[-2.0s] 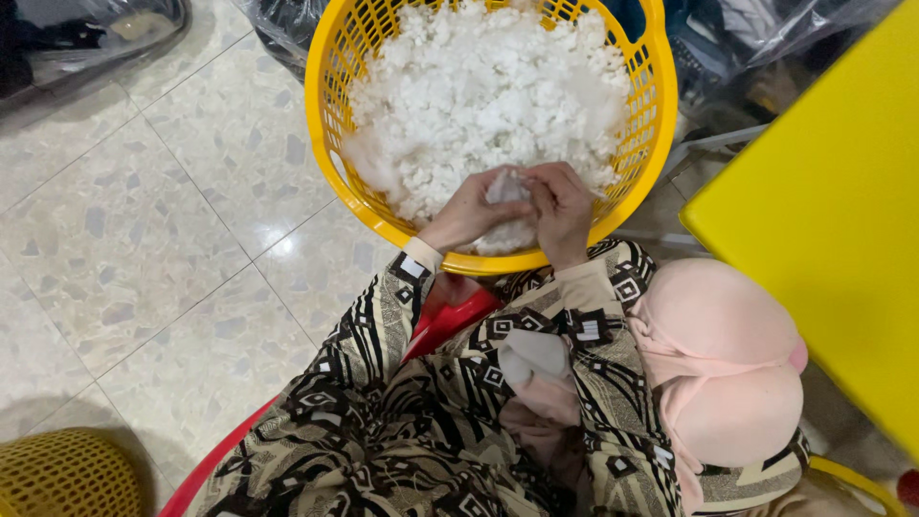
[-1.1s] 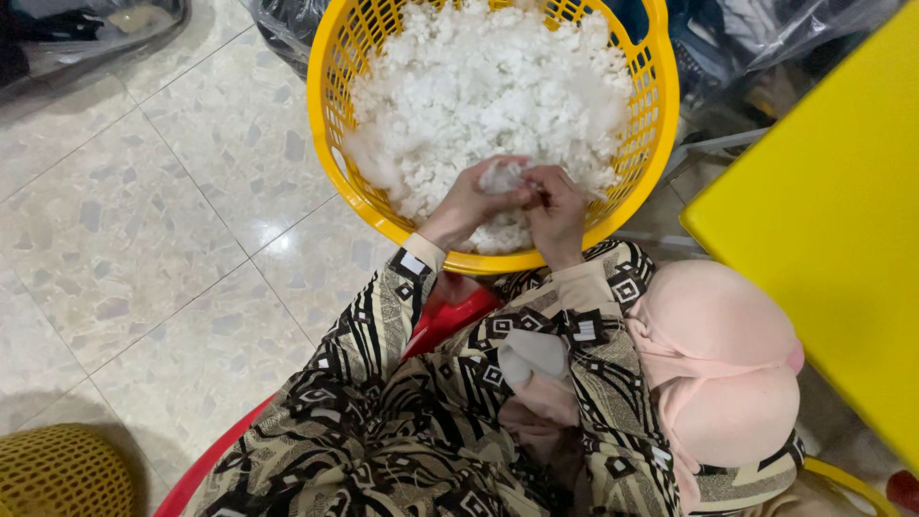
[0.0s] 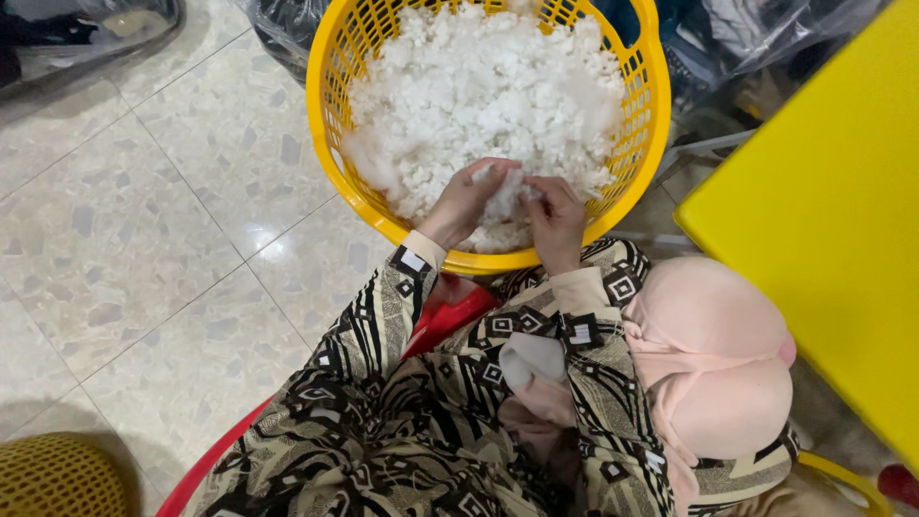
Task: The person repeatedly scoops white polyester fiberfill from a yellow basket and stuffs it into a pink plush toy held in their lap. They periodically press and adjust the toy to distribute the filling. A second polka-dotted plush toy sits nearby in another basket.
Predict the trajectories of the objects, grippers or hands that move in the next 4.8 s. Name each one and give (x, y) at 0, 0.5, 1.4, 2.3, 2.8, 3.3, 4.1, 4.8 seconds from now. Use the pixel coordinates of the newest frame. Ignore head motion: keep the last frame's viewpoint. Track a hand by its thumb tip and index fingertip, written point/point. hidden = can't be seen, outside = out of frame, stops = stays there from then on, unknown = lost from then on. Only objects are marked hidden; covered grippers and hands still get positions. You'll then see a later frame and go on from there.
clump of white fiberfill: (503, 194) (456, 169) (481, 182) (476, 178) (503, 172) (528, 189) (498, 180) (553, 167)
left hand: (508, 172)/(518, 169) (475, 162)/(468, 155) (468, 158)/(475, 163) (476, 165)/(485, 156) (492, 167)/(493, 148) (385, 45)/(389, 37) (490, 165)/(496, 158) (460, 80)/(434, 27)
right hand: (530, 198)/(526, 181) (645, 107)/(646, 97) (491, 188)/(488, 161) (534, 96)/(557, 43) (497, 185)/(499, 167) (509, 185)/(520, 172) (499, 188)/(505, 168) (538, 174)/(548, 152)

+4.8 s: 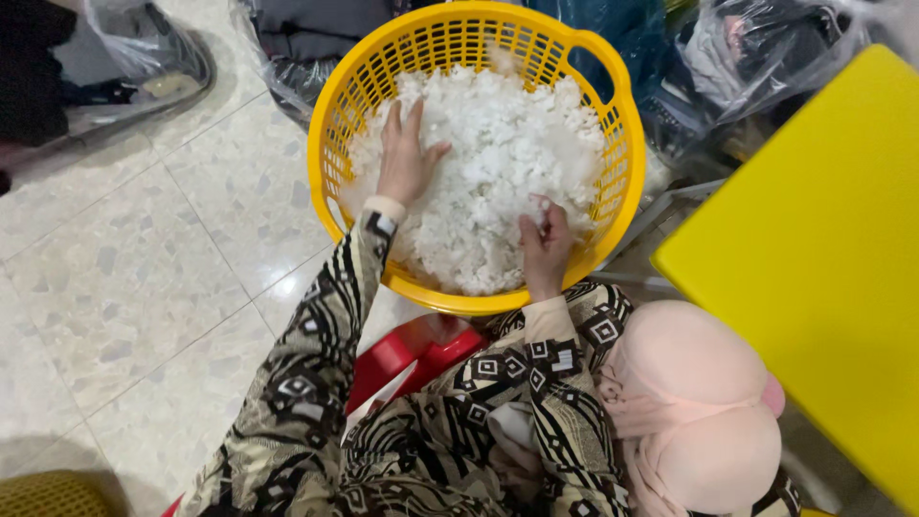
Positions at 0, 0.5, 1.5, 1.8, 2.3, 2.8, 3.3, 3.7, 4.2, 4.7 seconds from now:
pink plush toy: (678, 408) (678, 408) (678, 408) (678, 408) (678, 408) (678, 408) (678, 408) (678, 408) (698, 478) outside
clump of white fiberfill: (538, 211) (520, 215) (442, 215) (448, 219) hidden hidden hidden hidden hidden hidden
left hand: (450, 133)/(425, 88) (495, 217)/(488, 176) (456, 213)/(456, 204) (464, 218)/(463, 210) (461, 196)/(442, 139) (429, 220)/(432, 171) (399, 223)/(397, 206) (404, 207)/(399, 180) (624, 445)/(644, 412) (612, 464)/(645, 474)
right hand: (525, 217)/(534, 197) (514, 226)/(520, 196) (619, 201)/(621, 201) (473, 162)/(490, 101) (486, 201)/(505, 139) (471, 209)/(477, 155) (502, 216)/(504, 190) (526, 239)/(519, 209) outside/(739, 503) outside

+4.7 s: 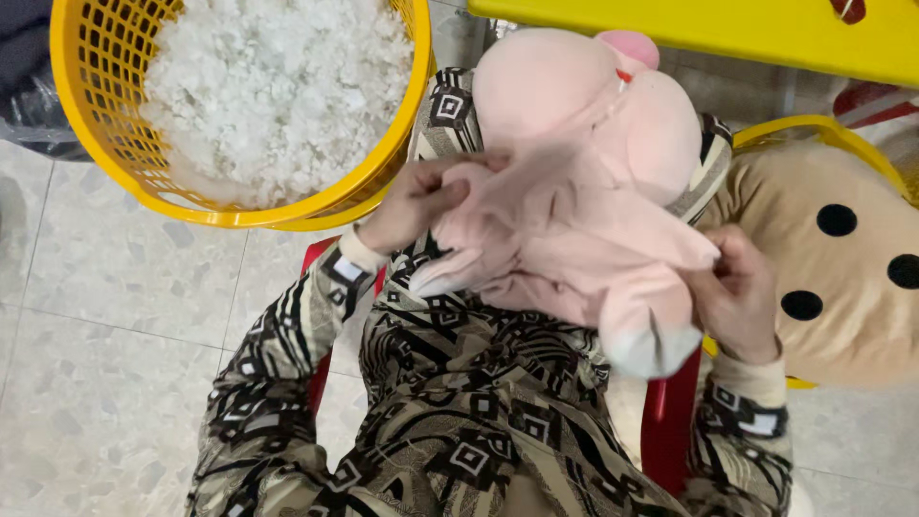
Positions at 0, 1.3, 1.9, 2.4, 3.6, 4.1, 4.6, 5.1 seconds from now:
pink plush toy: (577, 194) (576, 212) (569, 181) (541, 175) (573, 140) (549, 102) (539, 91) (539, 106)
left hand: (465, 192)/(496, 176) (524, 190)/(533, 176) (509, 68)/(504, 54) (487, 40)/(484, 37) outside outside (503, 170)/(502, 146) (465, 116)/(477, 65)
right hand: (679, 260)/(684, 249) (684, 144)/(688, 116) (712, 70)/(705, 53) (587, 244)/(592, 242) (703, 60)/(694, 77) (639, 14)/(649, 29) outside/(661, 10) (627, 38)/(649, 40)

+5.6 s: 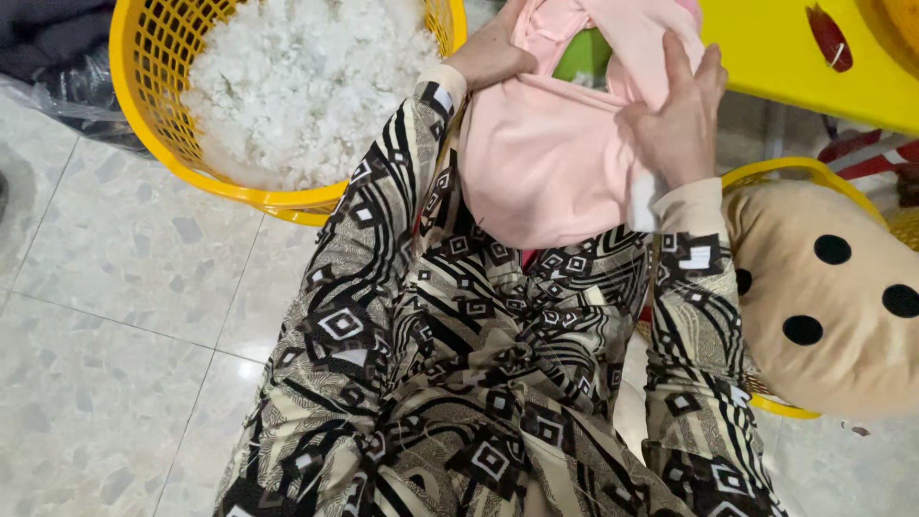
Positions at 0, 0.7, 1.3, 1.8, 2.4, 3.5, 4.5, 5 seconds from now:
pink plush toy: (572, 112) (562, 120) (582, 118) (574, 121) (595, 115) (610, 149) (614, 145) (614, 141)
clump of white fiberfill: (559, 140) (559, 140) (559, 140) (524, 142) (551, 146) (583, 136) (660, 123) (622, 142)
left hand: (527, 65)/outside (503, 49)/(468, 26) (506, 199)/(513, 177) (492, 162)/(483, 162) (503, 161)/(540, 78) (595, 77)/(650, 9) (543, 258)/(555, 256) (571, 225)/(584, 165)
right hand: (630, 112)/(676, 34) (619, 125)/(659, 48) (581, 140)/(579, 116) (546, 164)/(532, 118) (583, 139)/(582, 109) (601, 143)/(595, 114) (664, 109)/(659, 95) (596, 193)/(636, 112)

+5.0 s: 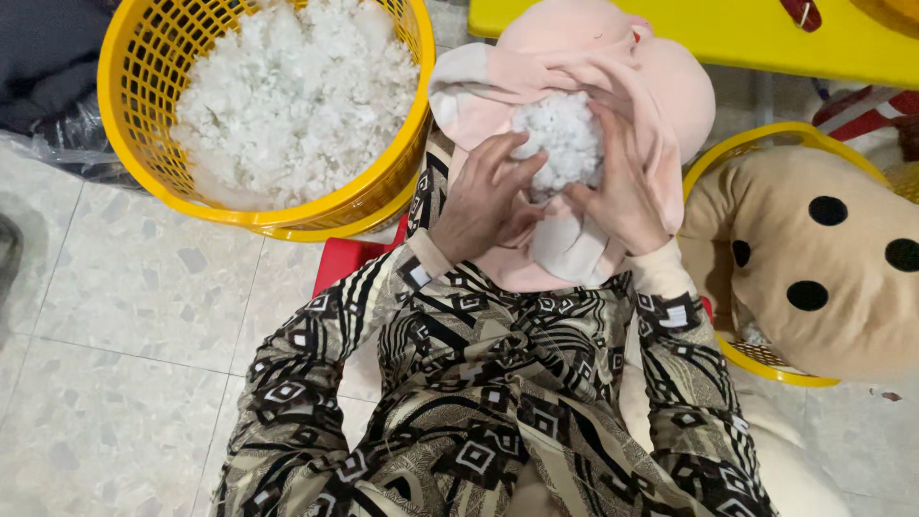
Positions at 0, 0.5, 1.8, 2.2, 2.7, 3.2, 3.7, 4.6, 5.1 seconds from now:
clump of white fiberfill: (560, 139) (575, 156) (566, 147) (567, 152) (551, 136) (323, 19) (280, 108) (243, 110) (236, 104)
left hand: (547, 222)/(548, 163) (555, 155)/(569, 139) (552, 199)/(587, 145) (558, 164)/(569, 140) (554, 134)/(551, 118) outside (228, 92)/(249, 88) (250, 124)/(249, 110) (247, 92)/(247, 92)
right hand: (571, 189)/(597, 106) (576, 192)/(623, 102) (567, 187)/(573, 137) (555, 196)/(598, 115) (534, 184)/(539, 139) (546, 202)/(559, 157) (297, 84)/(274, 22) outside (294, 64)/outside

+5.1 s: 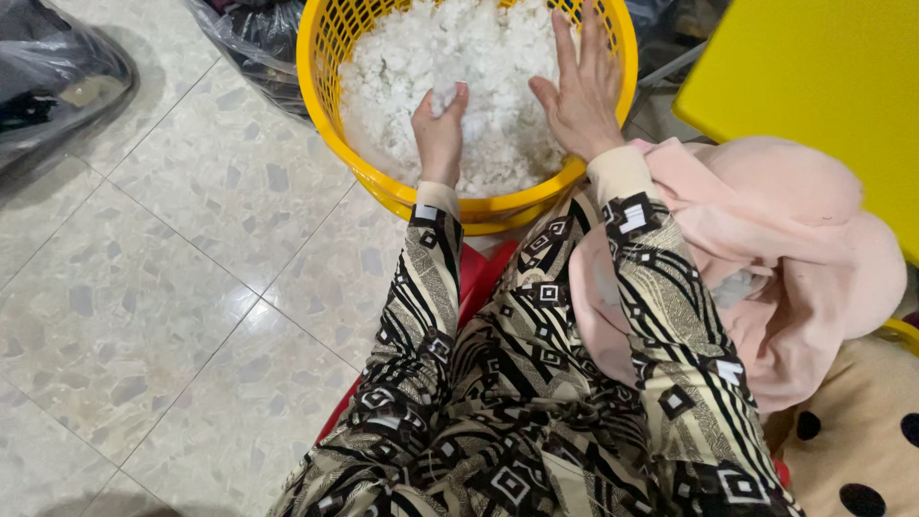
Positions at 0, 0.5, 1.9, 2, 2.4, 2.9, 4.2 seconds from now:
clump of white fiberfill: (447, 92) (499, 94) (529, 126) (533, 129) (530, 131) (549, 135) (459, 128)
left hand: (465, 88)/(460, 86) (505, 97)/(496, 71) (538, 141)/(541, 94) (526, 134)/(535, 105) (493, 93)/(513, 78) (491, 138)/(464, 67) (480, 137)/(472, 114)
right hand: (527, 88)/(555, 19) (513, 128)/(513, 101) (527, 134)/(530, 106) (525, 133)/(534, 107) (523, 136)/(536, 129) (527, 128)/(547, 119) (507, 106)/(531, 40)

